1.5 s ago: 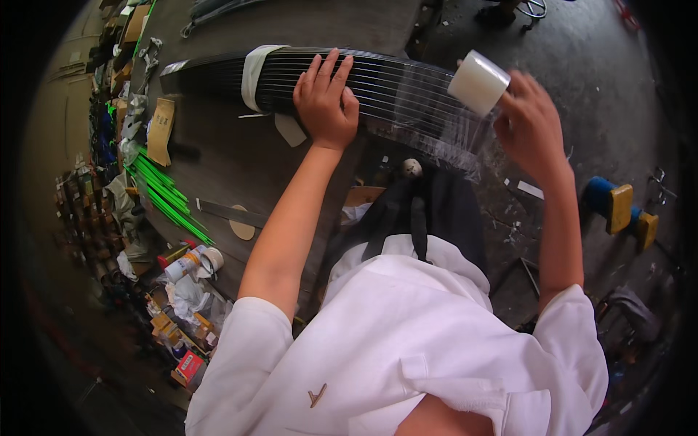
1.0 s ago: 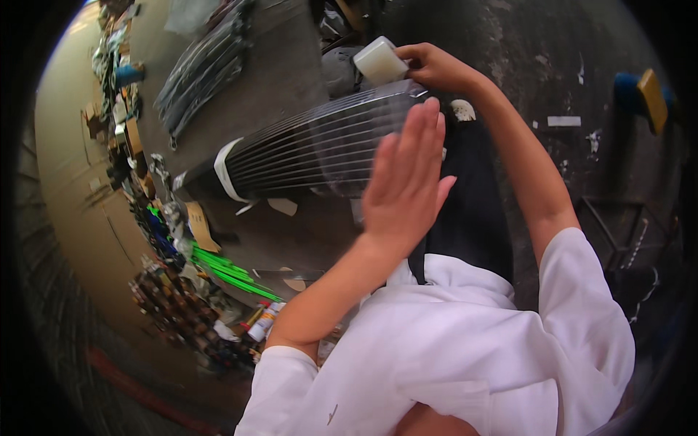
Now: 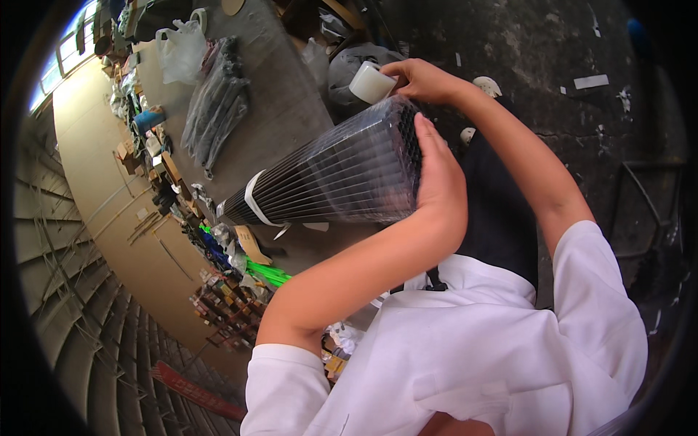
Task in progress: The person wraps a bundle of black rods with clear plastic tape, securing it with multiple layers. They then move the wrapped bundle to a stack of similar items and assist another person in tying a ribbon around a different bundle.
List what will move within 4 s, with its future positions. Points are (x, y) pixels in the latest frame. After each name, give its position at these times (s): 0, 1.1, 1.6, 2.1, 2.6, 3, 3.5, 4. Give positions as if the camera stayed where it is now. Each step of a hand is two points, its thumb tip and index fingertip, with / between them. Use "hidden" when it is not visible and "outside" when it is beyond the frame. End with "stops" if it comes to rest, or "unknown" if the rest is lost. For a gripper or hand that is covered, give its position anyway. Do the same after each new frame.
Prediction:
bundle of black rods tied with white strap: (294, 187) (282, 194) (286, 198) (288, 196) (294, 177) (296, 169) (293, 167) (285, 180)
roll of clear plastic tape: (372, 83) hidden (502, 145) (402, 120) (384, 51) (384, 58) (413, 91) (450, 200)
left hand: (440, 178)/(433, 140) (347, 202)/(296, 155) (402, 168)/(336, 113) (400, 170)/(335, 120) (407, 174)/(357, 118) (387, 185)/(339, 136) (392, 185)/(336, 137) (389, 178)/(335, 123)
right hand: (390, 101)/(373, 85) (429, 189)/(429, 167) (483, 165)/(488, 138) (459, 121)/(430, 121) (424, 51)/(383, 53) (412, 45)/(386, 47) (412, 99)/(413, 82) (444, 228)/(440, 207)

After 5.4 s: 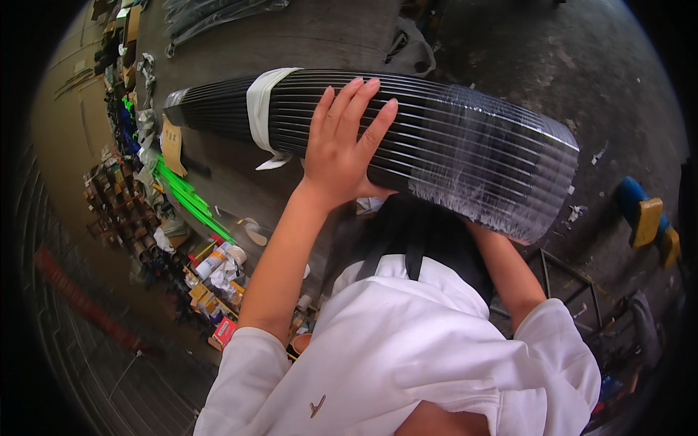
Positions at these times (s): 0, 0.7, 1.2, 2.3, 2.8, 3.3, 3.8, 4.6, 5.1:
bundle of black rods tied with white strap: (308, 120) (308, 116) (311, 120) (309, 116) (301, 121) (298, 127) (309, 155) (270, 211) (284, 200)
roll of clear plastic tape: hidden (399, 172) (420, 56) (441, 34) (499, 77) (505, 84) (504, 120) (365, 237) (269, 104)
left hand: (402, 180)/(396, 102) (396, 140)/(403, 89) (393, 169)/(394, 88) (408, 173)/(428, 106) (454, 182)/(440, 80) (406, 151)/(359, 129) (352, 199)/(360, 171) (288, 259)/(303, 231) (308, 279)/(298, 249)
right hand: (436, 173)/(439, 157) (398, 222)/(401, 193) (431, 85)/(438, 52) (449, 53)/(459, 43) (500, 76)/(502, 85) (510, 84)/(510, 100) (510, 112)/(506, 116) (359, 238)/(367, 231) (263, 105)/(273, 110)

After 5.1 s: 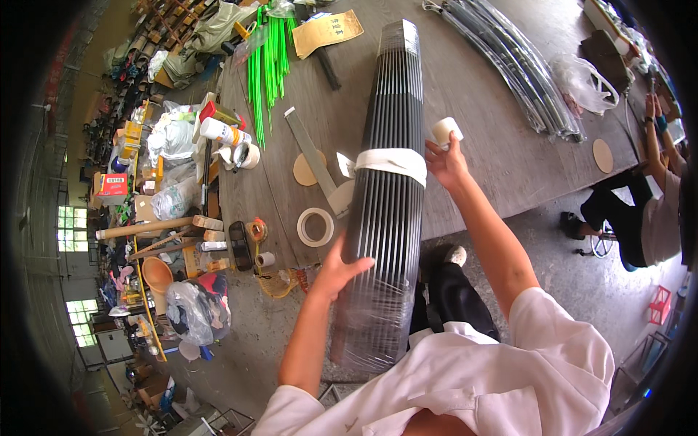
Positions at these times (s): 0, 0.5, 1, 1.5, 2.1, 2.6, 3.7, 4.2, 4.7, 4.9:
bundle of black rods tied with white strap: (388, 187) (420, 155) (500, 200) (469, 204) (473, 188) (477, 183) (552, 244) stops
roll of clear plastic tape: (446, 132) (507, 97) hidden hidden (468, 254) (484, 276) (544, 397) (568, 391) (554, 399) (542, 401)
left hand: (372, 261)/(358, 228) (394, 271)/(361, 197) (419, 173)/(477, 124) (421, 117)/(477, 119) (438, 106)/(481, 117) (441, 101)/(475, 108) outside/(592, 415) (544, 391)/(588, 381) (572, 395)/(558, 391) (555, 386)/(584, 384)
right hand: (451, 131)/(434, 134) (517, 105)/(493, 93) (571, 227)/(562, 198) (505, 254)/(502, 235) (484, 258)/(463, 247) (489, 287)/(476, 274) (528, 398)/(547, 379) (548, 424)/(563, 390) (526, 398)/(548, 409) (521, 399)/(535, 414)

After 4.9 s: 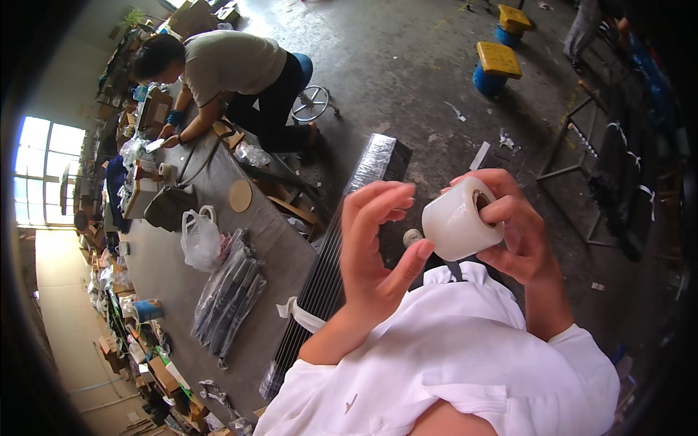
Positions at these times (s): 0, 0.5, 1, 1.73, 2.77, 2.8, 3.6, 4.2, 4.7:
roll of clear plastic tape: (462, 219) (481, 232) (480, 221) (494, 190) (429, 261) (427, 264) (373, 291) (381, 279) (386, 280)
left hand: (432, 245)/(408, 189) (471, 257)/(463, 234) (454, 223)/(433, 222) (484, 219)/(459, 164) (413, 280)/(406, 273) (413, 282)/(407, 275) (296, 253)/(302, 249) (313, 257)/(316, 244) (315, 252)/(305, 235)
right hand: (471, 256)/(481, 229) (470, 268)/(492, 242) (477, 260)/(494, 235) (471, 214)/(527, 192) (440, 287)/(436, 257) (439, 289)/(435, 260) (377, 299)/(373, 291) (386, 290)/(379, 279) (385, 294)/(381, 282)

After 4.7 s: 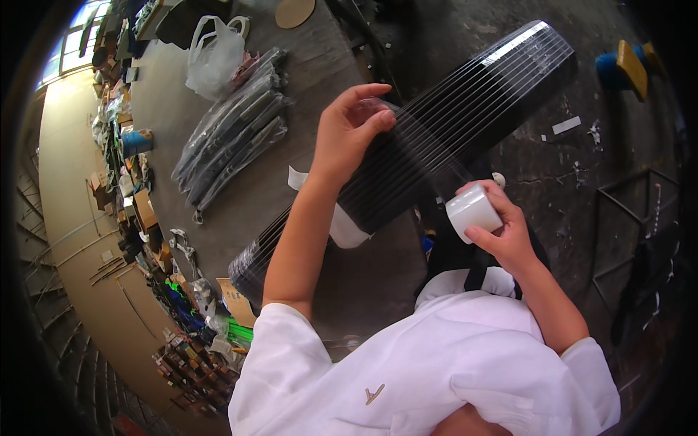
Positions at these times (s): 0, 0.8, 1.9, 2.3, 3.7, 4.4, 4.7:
bundle of black rods tied with white strap: (373, 179) (373, 179) (373, 179) (374, 185) (407, 187) (407, 176) (399, 179)
roll of clear plastic tape: (473, 214) (593, 289) (458, 194) (452, 191) (467, 204) (403, 119) (406, 113)
left hand: (391, 119)/(384, 89) (379, 294)/(372, 298) (388, 108)/(395, 102) (401, 173)/(389, 115) (431, 207)/(434, 121) (434, 217)/(435, 129) (436, 224)/(437, 131)
right hand: (466, 233)/(463, 210) (565, 283)/(590, 307) (456, 214)/(457, 190) (447, 203)/(447, 164) (470, 218)/(463, 196) (420, 121)/(399, 132) (430, 124)/(397, 124)

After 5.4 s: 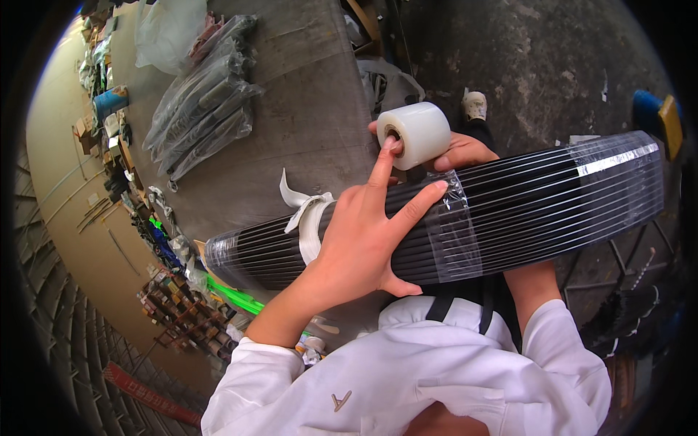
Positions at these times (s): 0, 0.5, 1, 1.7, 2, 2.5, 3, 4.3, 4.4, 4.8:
bundle of black rods tied with white strap: (371, 238) (374, 238) (377, 237) (361, 236) (362, 233) (364, 230) (366, 232) (376, 235) (383, 235) (397, 230)
roll of clear plastic tape: (413, 135) (418, 147) (423, 147) (425, 139) (425, 138) (444, 135) (467, 265) (458, 264) (469, 261) (460, 233)
left hand: (406, 284)/(445, 189) (404, 284)/(441, 186) (410, 284)/(441, 185) (424, 264)/(442, 173) (424, 259)/(439, 170) (425, 256)/(423, 166) (421, 245)/(412, 165) (401, 256)/(404, 211) (416, 259)/(431, 215) (419, 263)/(441, 211)
right hand: (444, 168)/(388, 138) (464, 155)/(386, 142) (479, 277)/(480, 261) (398, 113)/(438, 132) (394, 116)/(436, 131) (457, 121)/(448, 124) (487, 268)/(472, 253) (453, 282)/(454, 254) (460, 279)/(463, 253) (459, 243)/(459, 221)

